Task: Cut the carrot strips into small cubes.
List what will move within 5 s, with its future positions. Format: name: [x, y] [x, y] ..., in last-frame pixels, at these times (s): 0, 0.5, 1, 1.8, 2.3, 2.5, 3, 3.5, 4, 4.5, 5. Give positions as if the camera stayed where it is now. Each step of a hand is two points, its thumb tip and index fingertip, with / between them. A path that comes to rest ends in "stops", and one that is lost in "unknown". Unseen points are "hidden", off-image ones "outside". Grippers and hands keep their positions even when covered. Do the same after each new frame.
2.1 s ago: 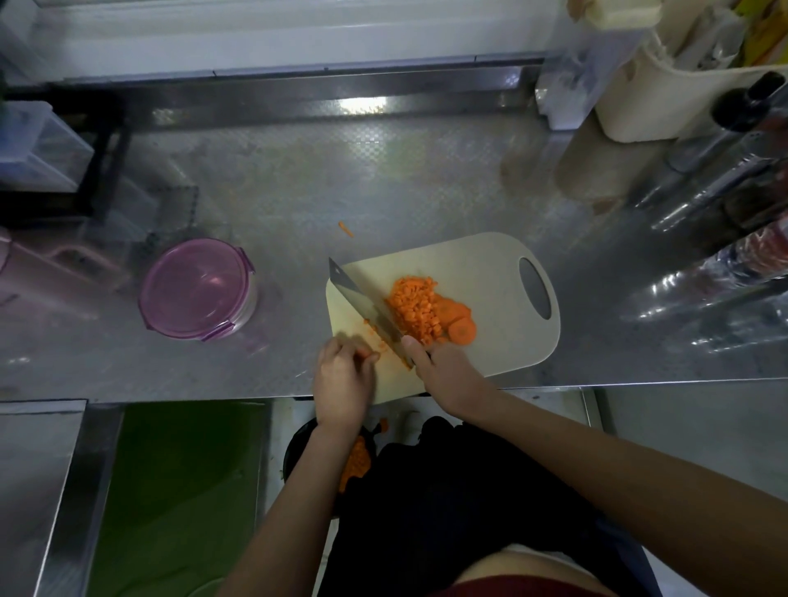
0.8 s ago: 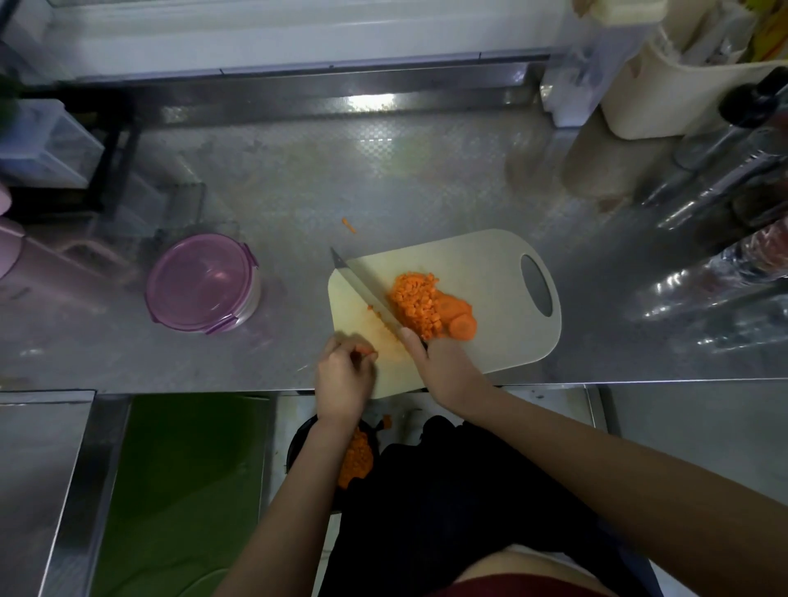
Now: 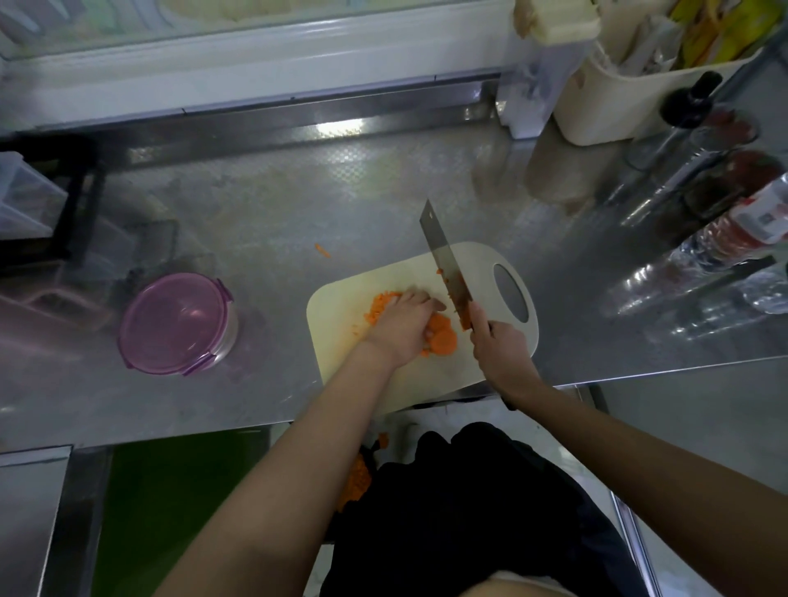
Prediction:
kitchen knife: [448, 268] [444, 270] [362, 325] [377, 324] [364, 325] [366, 320] [360, 327] [356, 331] [354, 329] [348, 332] [347, 328]
bunch of carrot slices and strips: [436, 322] [432, 326] [324, 335] [369, 352] [365, 355] [362, 351] [363, 358] stops
left hand: [427, 325]/[443, 298] [434, 327]/[434, 312] [331, 331]/[320, 336] [383, 348]/[364, 347] [374, 357]/[367, 351] [371, 352]/[359, 350] [370, 357]/[362, 355] [360, 358]/[352, 355] stops
right hand: [471, 302]/[472, 352] [469, 304]/[470, 354] [399, 343]/[421, 384] [407, 345]/[417, 385] [398, 348]/[415, 388] [398, 346]/[420, 389] [395, 350]/[413, 390] [391, 358]/[404, 393] [392, 348]/[418, 394] [382, 354]/[406, 393] [376, 356]/[401, 392]

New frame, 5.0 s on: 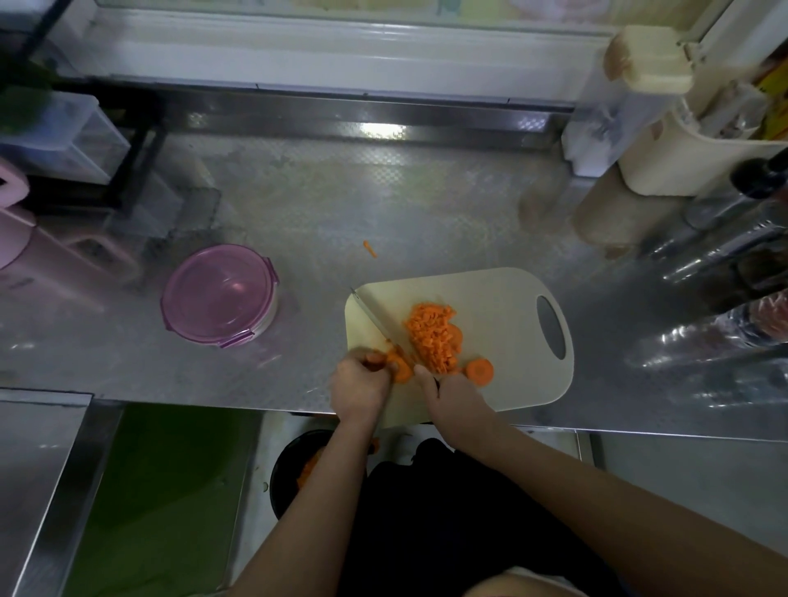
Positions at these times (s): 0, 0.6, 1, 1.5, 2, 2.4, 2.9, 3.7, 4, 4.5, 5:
kitchen knife: [389, 331] [396, 321] [397, 343] [388, 340] [385, 324] [396, 343] [390, 343] [383, 317] [397, 337] [397, 351] [382, 343]
right hand: [413, 365]/[434, 406] [430, 351]/[442, 383] [431, 368]/[437, 407] [412, 367]/[438, 411] [416, 349]/[429, 393] [430, 364]/[443, 406] [425, 372]/[443, 417] [417, 339]/[436, 388] [431, 362]/[448, 402] [434, 374]/[445, 413] [405, 369]/[421, 402]

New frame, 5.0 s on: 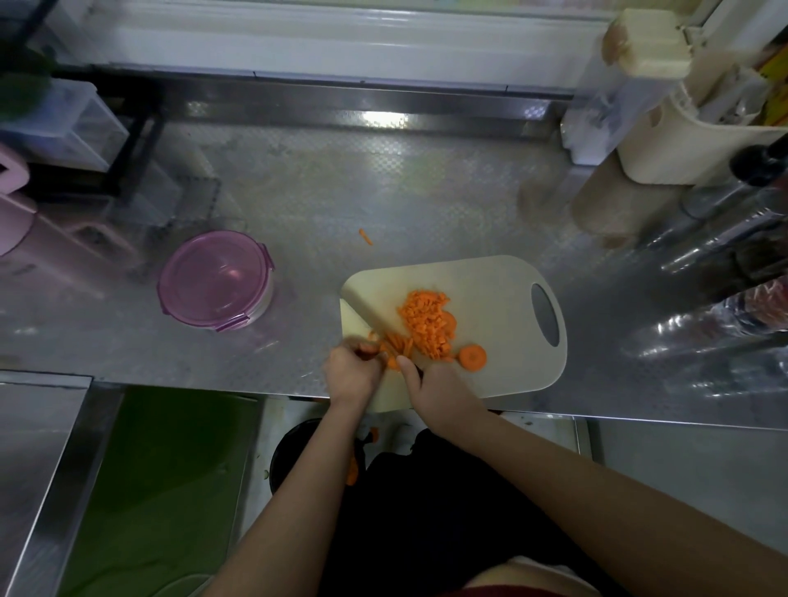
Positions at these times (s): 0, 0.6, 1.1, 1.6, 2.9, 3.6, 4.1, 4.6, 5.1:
kitchen knife: [376, 329] [375, 320] [377, 318] [378, 331] [369, 315] [380, 336] [367, 334] [362, 318] [449, 264]
left hand: [382, 353]/[378, 352] [379, 348]/[372, 344] [380, 352]/[381, 356] [381, 350]/[378, 350] [379, 352]/[381, 353] [381, 350]/[380, 350] [375, 354]/[375, 350] [378, 354]/[378, 353] [382, 315]/[381, 308]
right hand: [398, 353]/[414, 387] [409, 341]/[431, 387] [410, 339]/[433, 389] [410, 355]/[434, 398] [400, 334]/[417, 382] [410, 355]/[420, 391] [393, 356]/[417, 395] [394, 336]/[413, 383] [471, 297]/[481, 348]

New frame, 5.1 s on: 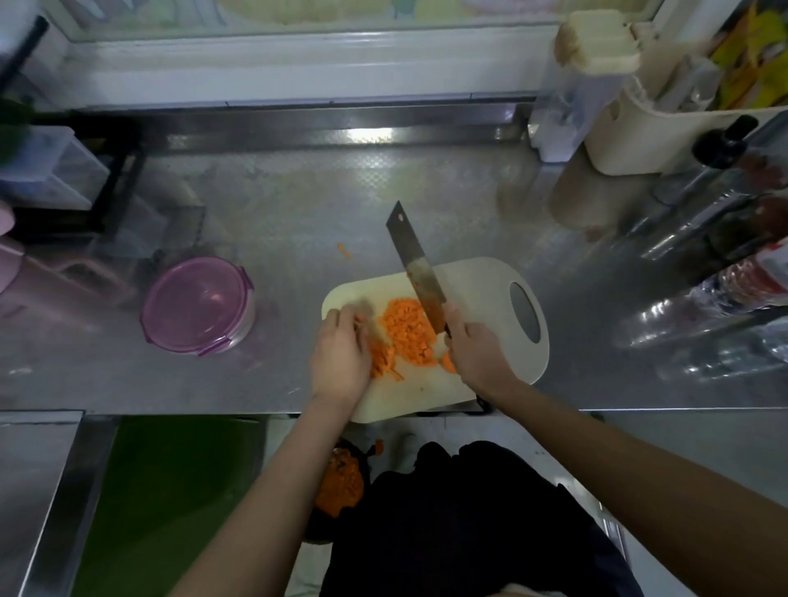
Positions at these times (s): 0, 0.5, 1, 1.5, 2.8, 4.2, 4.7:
kitchen knife: [420, 271] [453, 261] [440, 277] [432, 290] [425, 297] [384, 321] [373, 329]
left hand: [360, 326]/[360, 319] [406, 295]/[404, 289] [364, 336]/[356, 342] [401, 358]/[356, 344] [396, 364]/[383, 338] [375, 367]/[380, 356] [373, 366]/[374, 361]
right hand: [444, 301]/[457, 350] [471, 291]/[480, 341] [464, 308]/[467, 358] [457, 321]/[465, 374] [449, 330]/[460, 379] [417, 348]/[436, 397] [403, 351]/[427, 398]

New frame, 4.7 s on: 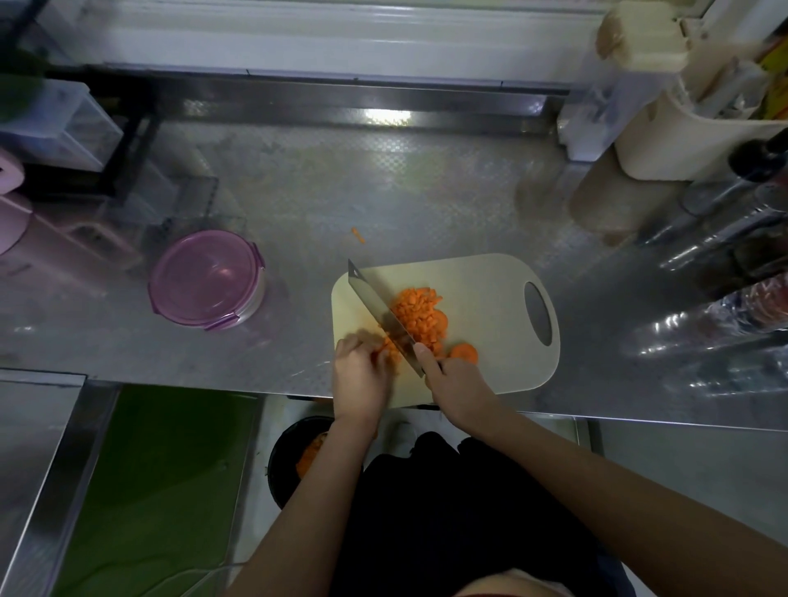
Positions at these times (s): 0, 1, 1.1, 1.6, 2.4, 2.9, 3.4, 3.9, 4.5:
kitchen knife: [385, 318] [369, 308] [371, 308] [381, 314] [366, 320] [361, 310] [372, 310] [370, 330] [362, 328]
right hand: [414, 343]/[435, 392] [399, 331]/[406, 343] [403, 332]/[403, 356] [431, 348]/[431, 345] [396, 351]/[404, 365] [397, 339]/[403, 358] [405, 335]/[431, 383] [403, 354]/[415, 390] [391, 357]/[400, 362]

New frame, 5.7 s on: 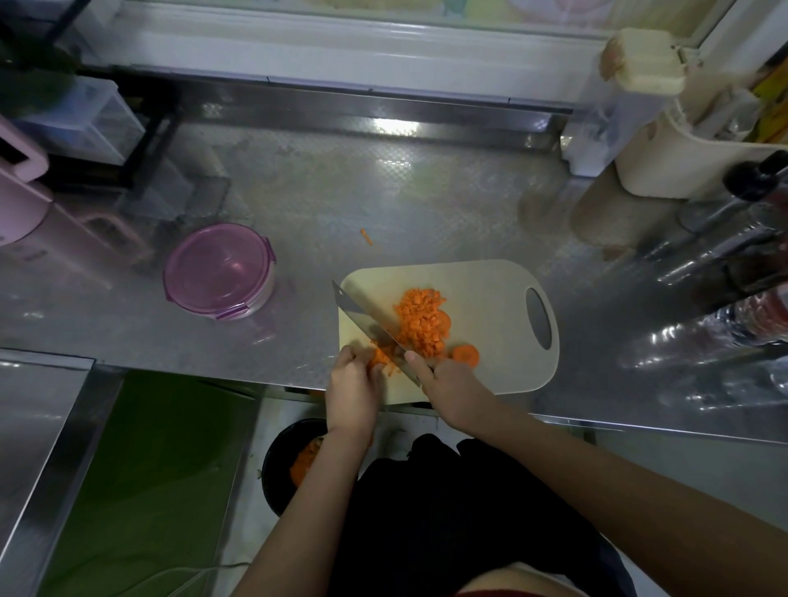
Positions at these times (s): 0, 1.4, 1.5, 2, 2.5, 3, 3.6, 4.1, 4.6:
kitchen knife: [374, 330] [379, 305] [378, 309] [377, 333] [361, 326] [381, 310] [375, 326] [367, 324] [379, 308]
right hand: [407, 349]/[416, 385] [411, 331]/[429, 376] [413, 335]/[423, 378] [406, 353]/[419, 391] [389, 353]/[392, 359] [417, 339]/[425, 353] [407, 349]/[421, 387] [392, 354]/[395, 368] [412, 331]/[424, 362]

